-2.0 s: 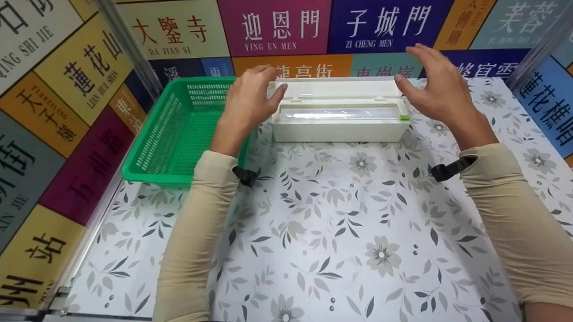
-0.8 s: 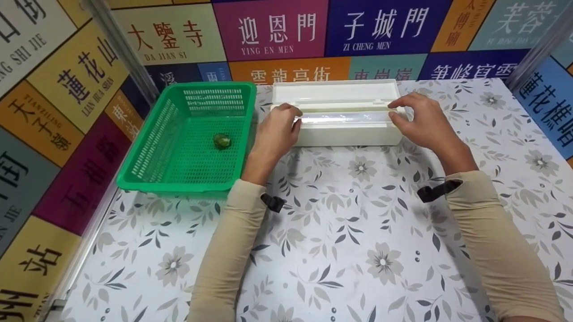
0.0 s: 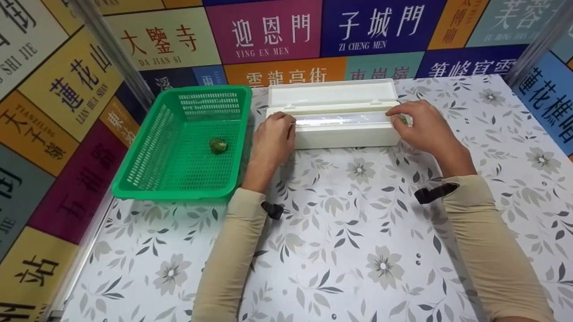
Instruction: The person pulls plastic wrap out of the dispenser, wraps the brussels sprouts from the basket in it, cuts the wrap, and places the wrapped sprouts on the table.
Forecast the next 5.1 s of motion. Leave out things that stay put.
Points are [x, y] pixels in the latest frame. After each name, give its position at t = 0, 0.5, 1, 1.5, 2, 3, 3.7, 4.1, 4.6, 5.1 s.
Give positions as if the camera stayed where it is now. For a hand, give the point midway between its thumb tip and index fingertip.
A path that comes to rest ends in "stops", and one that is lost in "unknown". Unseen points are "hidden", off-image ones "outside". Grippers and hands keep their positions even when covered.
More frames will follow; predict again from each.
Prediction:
left hand: [300, 120] [297, 118] [295, 114] [294, 112] [293, 113] [289, 112] [288, 112] [286, 109] [286, 104] [285, 99]
right hand: [395, 113] [391, 111] [388, 111] [388, 111] [390, 103] [390, 102] [390, 102] [390, 102] [393, 97] [396, 92]

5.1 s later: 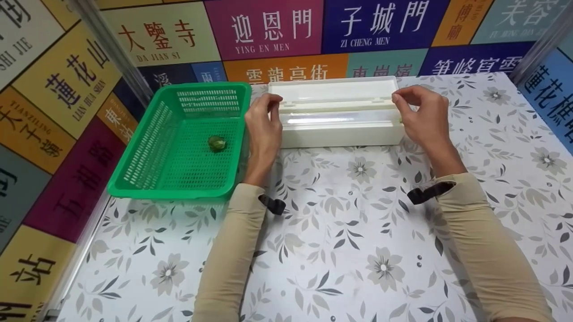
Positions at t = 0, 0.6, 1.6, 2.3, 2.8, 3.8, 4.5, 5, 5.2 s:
clear plastic wrap sheet: [337, 109] [337, 106] [338, 103] [339, 101] [340, 100] [339, 92] [340, 89] [340, 85] [339, 83]
left hand: [285, 97] [284, 94] [283, 89] [282, 84] [281, 82] [280, 68] [281, 61] [281, 54] [281, 50]
right hand: [399, 90] [402, 86] [405, 81] [410, 77] [412, 72] [413, 56] [417, 51] [421, 45] [423, 41]

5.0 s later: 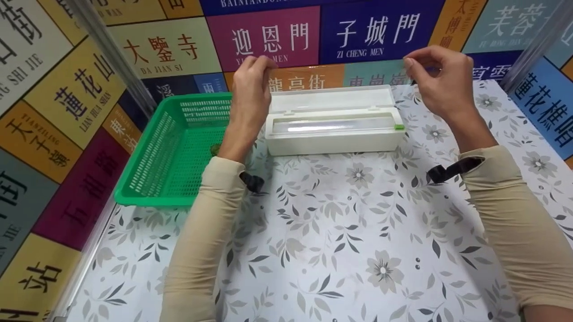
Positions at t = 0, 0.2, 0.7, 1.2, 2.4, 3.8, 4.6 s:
clear plastic wrap sheet: [337, 95] [336, 93] [337, 89] [338, 84] [341, 76] [343, 82] [334, 155]
left hand: [280, 66] [280, 62] [279, 53] [278, 48] [276, 35] [270, 40] [281, 173]
right hand: [413, 57] [414, 53] [416, 45] [419, 38] [433, 20] [448, 31] [395, 170]

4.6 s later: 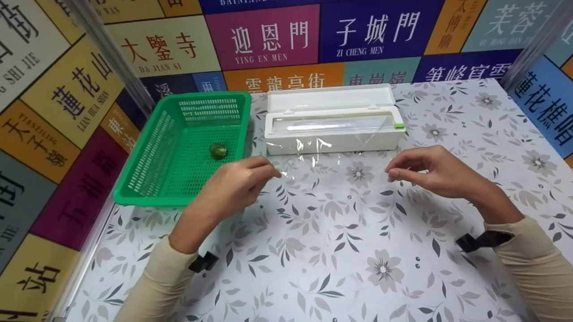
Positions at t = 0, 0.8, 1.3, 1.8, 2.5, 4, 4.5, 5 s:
clear plastic wrap sheet: [334, 154] [333, 170] [330, 171] stops
green brussels sprout: [218, 151] [218, 151] [218, 151] [218, 151] [218, 151] [218, 133] [216, 107] [243, 100]
left hand: [281, 173] [288, 193] [277, 164] [232, 132] [230, 120] [229, 131] [228, 105] [257, 99]
right hand: [396, 169] [384, 185] [389, 197] stops

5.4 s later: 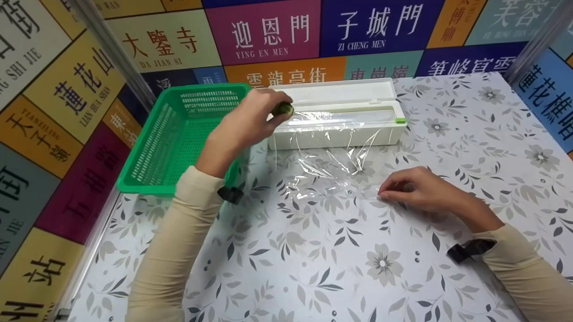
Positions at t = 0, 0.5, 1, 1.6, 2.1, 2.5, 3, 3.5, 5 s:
clear plastic wrap sheet: [329, 165] [335, 166] [338, 164] [341, 163] [342, 162] [337, 162] stops
green brussels sprout: [283, 110] [321, 143] [337, 161] [336, 168] stops
left hand: [297, 109] [334, 141] [349, 158] [348, 167] [345, 161] [327, 189] [308, 188] [301, 176] [306, 163]
right hand: [386, 194] [388, 197] [388, 202] [389, 204] [389, 200] [389, 180] [391, 170] [394, 167] [393, 165]

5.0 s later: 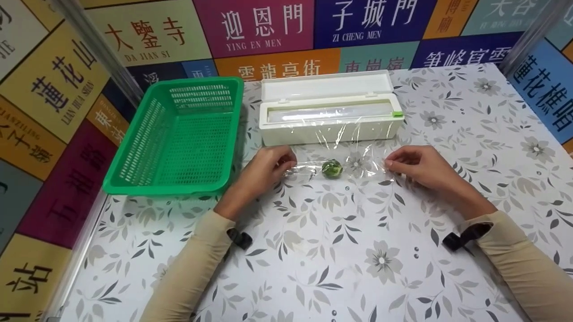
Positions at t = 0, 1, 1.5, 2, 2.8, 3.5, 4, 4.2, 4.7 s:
clear plastic wrap sheet: [334, 153] [335, 153] [334, 152] [332, 146] [332, 146] [332, 145] stops
green brussels sprout: [331, 168] [331, 168] [331, 168] [332, 167] [332, 165] [332, 164] [332, 163] [332, 160] [333, 156]
left hand: [302, 159] [300, 158] [324, 154] [336, 166] [336, 162] [336, 161] [335, 162] [334, 158] [335, 152]
right hand: [391, 159] [392, 154] [366, 158] [338, 166] [343, 162] [342, 161] [342, 159] [342, 156] [344, 154]

